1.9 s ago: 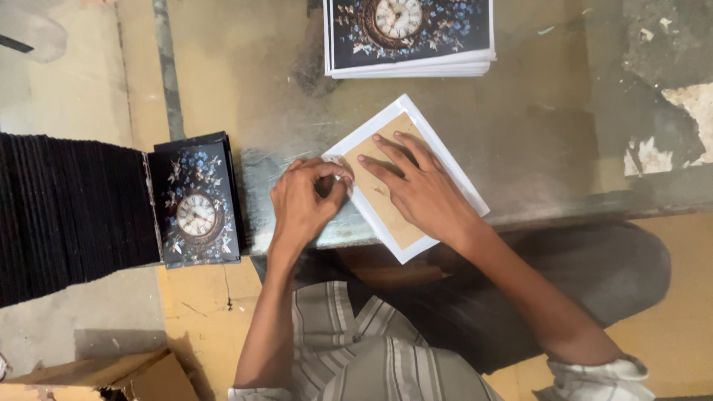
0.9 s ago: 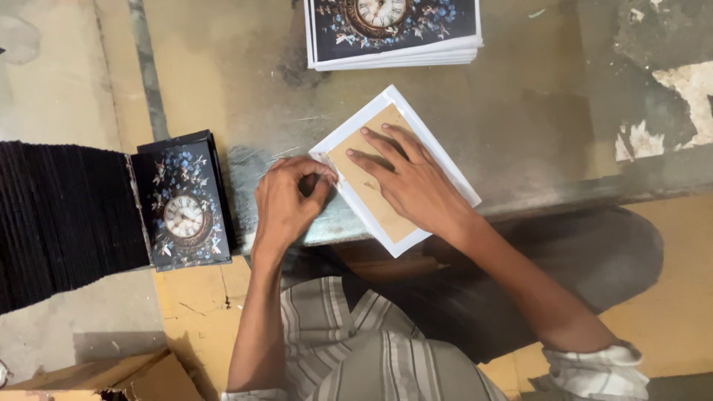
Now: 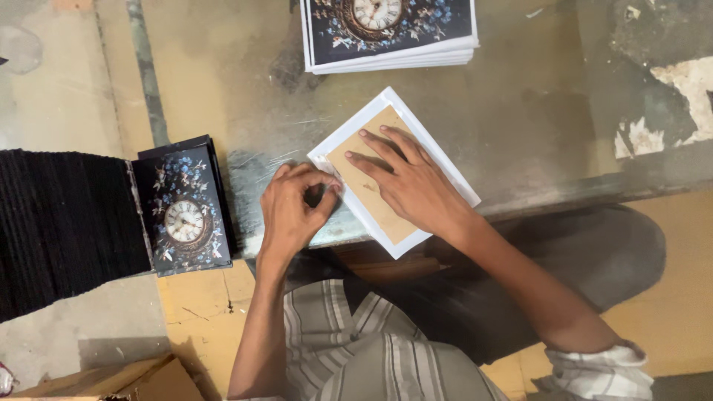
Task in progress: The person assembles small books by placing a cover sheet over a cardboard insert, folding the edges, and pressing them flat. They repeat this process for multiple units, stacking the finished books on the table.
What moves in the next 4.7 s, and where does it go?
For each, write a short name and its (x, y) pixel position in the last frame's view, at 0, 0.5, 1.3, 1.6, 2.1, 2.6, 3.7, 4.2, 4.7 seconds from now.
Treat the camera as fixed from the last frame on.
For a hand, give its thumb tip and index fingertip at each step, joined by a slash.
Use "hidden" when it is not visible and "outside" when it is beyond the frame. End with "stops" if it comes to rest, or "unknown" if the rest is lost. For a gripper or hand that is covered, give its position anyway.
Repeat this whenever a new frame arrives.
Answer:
left hand: (332, 192)/(335, 187) (332, 191)/(334, 185) (332, 191)/(332, 179) (349, 213)/(338, 182) (356, 214)/(331, 178) (366, 203)/(327, 167) (365, 193)/(315, 159) (369, 203)/(331, 170) (353, 196)/(325, 171)

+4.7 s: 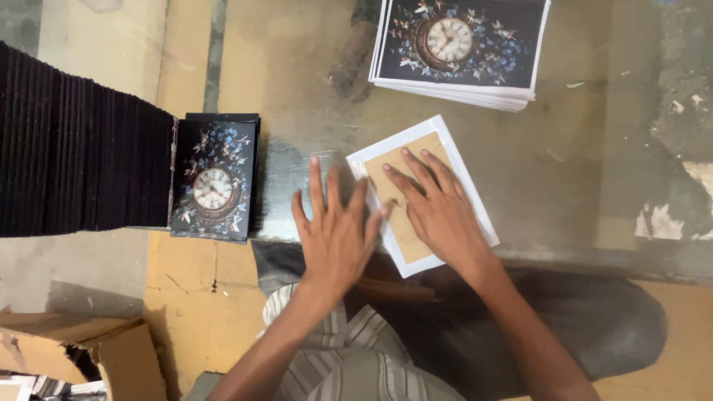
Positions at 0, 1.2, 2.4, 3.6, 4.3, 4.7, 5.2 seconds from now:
clock-print cover sheet with cardboard insert: (422, 196) (426, 192) (425, 194) (431, 182) stops
left hand: (389, 208)/(366, 180) (386, 196)/(365, 170) (389, 211)/(367, 168) (530, 296)/(528, 226) (607, 339)/(624, 250) (653, 343)/(692, 292) (633, 343)/(666, 325)
right hand: (413, 206)/(390, 167) (414, 201)/(392, 165) (412, 198)/(387, 166) (625, 156)/(543, 107) outside outside outside

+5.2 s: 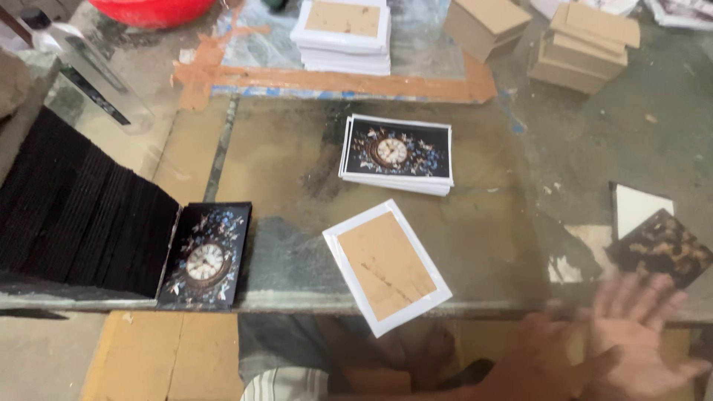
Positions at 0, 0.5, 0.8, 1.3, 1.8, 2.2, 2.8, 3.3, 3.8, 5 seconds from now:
clock-print cover sheet with cardboard insert: (387, 265) (387, 265) (387, 265) (378, 265) (381, 272) (380, 272) (382, 306) (386, 252) (392, 244) (397, 237)
left hand: (569, 389)/(583, 362) (596, 399)/(602, 379) (415, 257)/(416, 234) (372, 214)/(356, 214) (391, 235)/(411, 213) (404, 225)/(403, 218) (341, 300)/(361, 293) (355, 232)/(368, 213) (360, 226)/(373, 213) (358, 242)/(353, 244)
right hand: (706, 359)/(682, 293) (675, 339)/(621, 266) (481, 254)/(498, 224) (390, 286)/(430, 213) (390, 283)/(425, 211) (395, 269)/(418, 232) (397, 295)/(398, 271) (412, 241)/(403, 225) (400, 251)/(432, 210) (404, 264)/(419, 241)

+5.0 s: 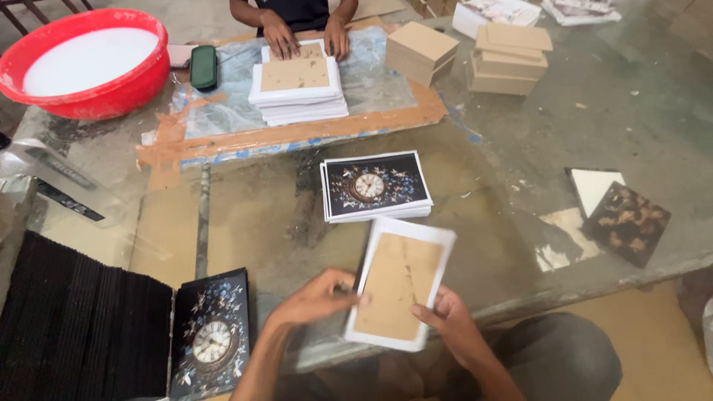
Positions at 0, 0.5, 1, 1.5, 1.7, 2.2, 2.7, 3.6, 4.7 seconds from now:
clock-print cover sheet with cardboard insert: (399, 284) (387, 325) (396, 274) (392, 275) (427, 264) (405, 281) (399, 297) (395, 306) (400, 312)
left hand: (364, 302)/(359, 303) (367, 319)/(400, 287) (372, 265)/(387, 247) (346, 266)/(354, 256) (333, 266)/(336, 247) (387, 293)/(359, 249) (394, 265)/(374, 264) (366, 260)/(381, 267) (356, 260)/(372, 267)
right hand: (412, 310)/(420, 281) (415, 319)/(412, 300) (419, 260)/(410, 245) (399, 285)/(415, 246) (425, 275)/(454, 236) (410, 298)/(453, 238) (403, 318)/(457, 247) (436, 262)/(421, 270) (428, 258)/(419, 266)

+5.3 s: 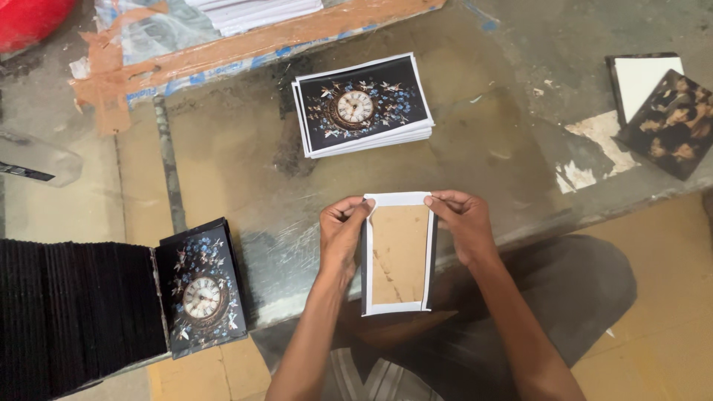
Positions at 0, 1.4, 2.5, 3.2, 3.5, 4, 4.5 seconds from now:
clock-print cover sheet with cardboard insert: (399, 253) (397, 257) (399, 266) (400, 255) (401, 248) (436, 189) (411, 247)
left hand: (370, 201)/(376, 203) (378, 230)/(384, 202) (412, 143)/(424, 129) (418, 117)/(426, 114) (423, 179)/(408, 176) (367, 188)/(370, 161) (375, 218)/(391, 227)
right hand: (428, 201)/(428, 199) (415, 221)/(419, 207) (406, 265)/(443, 206) (403, 272)/(451, 193) (402, 263)/(456, 187) (479, 209)/(519, 174) (427, 228)/(427, 218)

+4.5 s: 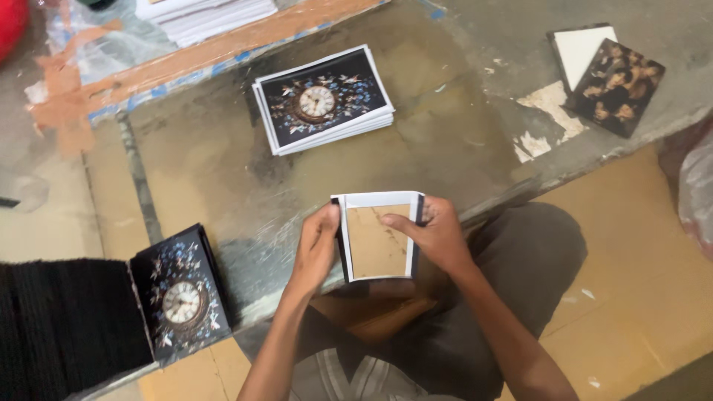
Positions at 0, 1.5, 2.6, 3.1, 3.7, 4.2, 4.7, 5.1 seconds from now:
clock-print cover sheet with cardboard insert: (378, 238) (354, 251) (337, 262) (327, 273) (187, 284) (173, 284) (182, 279) (182, 279)
left hand: (338, 214)/(356, 221) (337, 239)/(335, 209) (394, 181)/(406, 161) (332, 229)/(321, 219) (183, 325)/(136, 328) (237, 286)/(186, 275) (394, 104)/(383, 93) (396, 86)/(387, 87)
right hand: (392, 218)/(392, 209) (369, 221)/(372, 202) (342, 245)/(390, 184) (350, 277)/(378, 201) (385, 210)/(421, 167) (384, 214)/(403, 168) (397, 194)/(414, 159) (399, 193)/(419, 157)

